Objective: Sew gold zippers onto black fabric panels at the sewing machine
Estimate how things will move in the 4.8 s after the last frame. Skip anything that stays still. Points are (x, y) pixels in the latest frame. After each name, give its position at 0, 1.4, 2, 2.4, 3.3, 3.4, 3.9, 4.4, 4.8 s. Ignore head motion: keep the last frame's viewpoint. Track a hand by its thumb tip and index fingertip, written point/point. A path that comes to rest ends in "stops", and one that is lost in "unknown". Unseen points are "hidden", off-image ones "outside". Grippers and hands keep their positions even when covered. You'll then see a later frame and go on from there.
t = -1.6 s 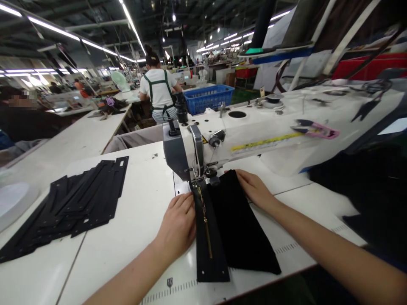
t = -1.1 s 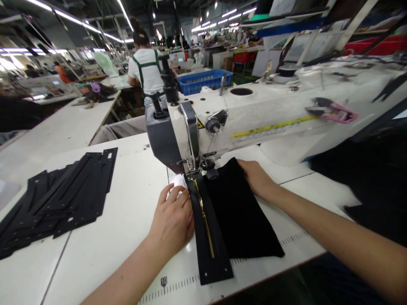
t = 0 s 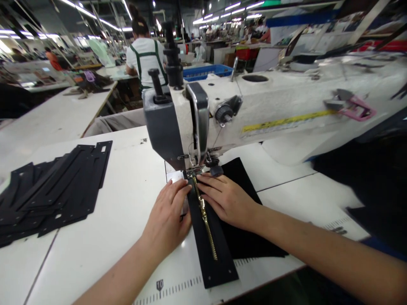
black fabric panel with gold zipper: (229, 233) (230, 226) (224, 205) (223, 192) (223, 188) (224, 188) (219, 180) (218, 180) (215, 180)
left hand: (187, 206)/(194, 189) (189, 200)/(198, 188) (191, 204)/(199, 199) (191, 209)/(200, 203) (192, 209)/(199, 204) (191, 207)/(199, 201) (190, 191)/(194, 189) (187, 199)/(197, 189) (186, 201)/(196, 192)
right hand: (204, 195)/(194, 186) (201, 196)/(198, 192) (204, 207)/(198, 188) (209, 235)/(202, 215) (205, 203)/(194, 187) (206, 199)/(194, 184) (197, 183)/(191, 181) (196, 177)/(203, 175) (197, 194)/(199, 179)

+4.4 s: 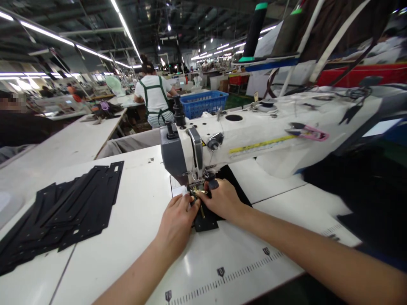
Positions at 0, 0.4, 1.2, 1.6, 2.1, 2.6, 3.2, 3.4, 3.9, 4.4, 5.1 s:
black fabric panel with gold zipper: (219, 193) (216, 193) (219, 192) (220, 190) (220, 185) (218, 187) (218, 182) (217, 183) (217, 182) (212, 181) (230, 196)
left hand: (192, 211)/(201, 202) (192, 213)/(200, 205) (195, 217)/(202, 215) (195, 219)/(203, 215) (196, 203)/(199, 202) (191, 215)/(198, 211) (192, 203)/(195, 200) (192, 201)/(195, 200) (191, 198)/(193, 199) (188, 199)/(192, 199) (192, 207)/(200, 220)
right hand: (200, 191)/(205, 189) (201, 207)/(203, 193) (207, 217)/(199, 213) (208, 218)/(198, 210) (203, 203)/(195, 198) (207, 210)/(199, 203) (205, 195)/(197, 196) (204, 195)/(197, 194) (204, 195)/(197, 196) (218, 189)/(216, 182) (203, 221)/(201, 241)

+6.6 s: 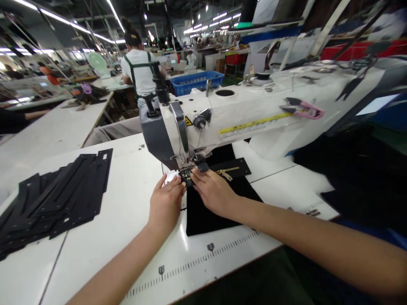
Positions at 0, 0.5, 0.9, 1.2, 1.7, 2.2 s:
black fabric panel with gold zipper: (221, 185) (218, 184) (216, 180) (216, 182) (219, 181) (230, 194)
left hand: (184, 186)/(188, 186) (186, 186)/(189, 186) (184, 182)/(187, 182) (182, 180)/(186, 182) (181, 184)/(187, 184) (177, 198)/(179, 187)
right hand: (196, 186)/(190, 178) (196, 182)/(189, 179) (196, 179)/(187, 176) (195, 178)/(190, 179) (194, 179)/(187, 180) (205, 194)/(201, 175)

